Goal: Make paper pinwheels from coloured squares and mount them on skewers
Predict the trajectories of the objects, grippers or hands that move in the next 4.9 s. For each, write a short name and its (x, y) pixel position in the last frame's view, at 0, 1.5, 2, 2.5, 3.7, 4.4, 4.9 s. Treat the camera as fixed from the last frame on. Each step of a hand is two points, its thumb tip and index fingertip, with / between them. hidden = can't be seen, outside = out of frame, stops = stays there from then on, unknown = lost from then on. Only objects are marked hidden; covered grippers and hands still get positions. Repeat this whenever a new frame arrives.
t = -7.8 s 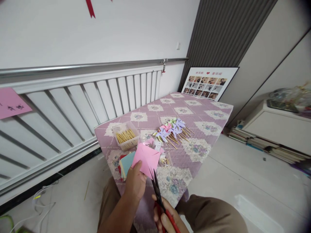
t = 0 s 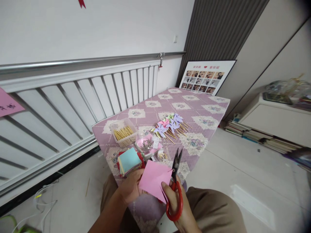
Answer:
pink paper square: (155, 180) (141, 154) (142, 158) (146, 162) (146, 162) (142, 161) (154, 191)
red-handled scissors: (174, 184) hidden hidden (161, 197) (160, 197) (167, 192) (172, 189)

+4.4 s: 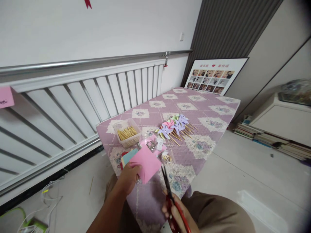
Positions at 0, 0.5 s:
pink paper square: (145, 164) (158, 196)
red-handled scissors: (171, 198) (178, 195)
left hand: (143, 168)/(140, 171) (151, 190)/(150, 191)
right hand: (171, 205)/(164, 192) (166, 194)/(166, 179)

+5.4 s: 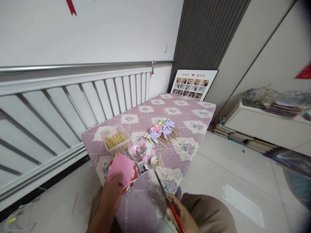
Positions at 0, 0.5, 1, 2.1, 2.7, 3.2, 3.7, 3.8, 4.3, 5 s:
pink paper square: (121, 169) (129, 180) (138, 193) (141, 190) (147, 189) (145, 188) stops
red-handled scissors: (168, 202) (170, 169) (173, 170) (173, 173) stops
right hand: (165, 210)/(163, 196) (173, 172)/(172, 165) (173, 176)/(172, 170) (156, 188)/(158, 181) unknown

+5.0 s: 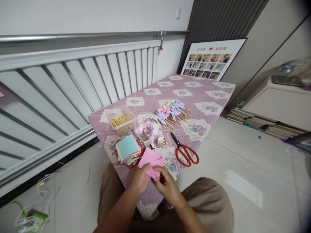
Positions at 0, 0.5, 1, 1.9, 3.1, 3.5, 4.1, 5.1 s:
pink paper square: (152, 162) (153, 162) (151, 165) (152, 165) (151, 166) (152, 166) (155, 174) (156, 164)
left hand: (152, 163)/(152, 158) (153, 165)/(154, 160) (141, 158)/(152, 164) unknown
right hand: (156, 180)/(153, 170) (156, 176)/(153, 173) (156, 175)/(154, 175) (154, 171)/(154, 175) (154, 172)/(156, 177) (155, 170)/(157, 174) (153, 172)/(152, 171) (155, 164)/(154, 162)

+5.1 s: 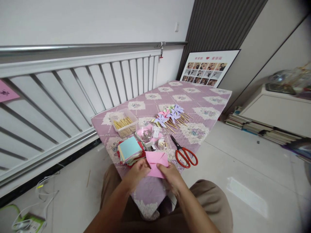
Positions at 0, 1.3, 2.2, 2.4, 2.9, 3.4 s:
pink paper square: (156, 163) (150, 163) (152, 164) (152, 163) (153, 164) (154, 165)
right hand: (156, 163)/(154, 162) (164, 172)/(163, 169) (156, 172)/(156, 177) (156, 171)/(158, 177) (157, 169)/(160, 176) (158, 169)/(162, 175)

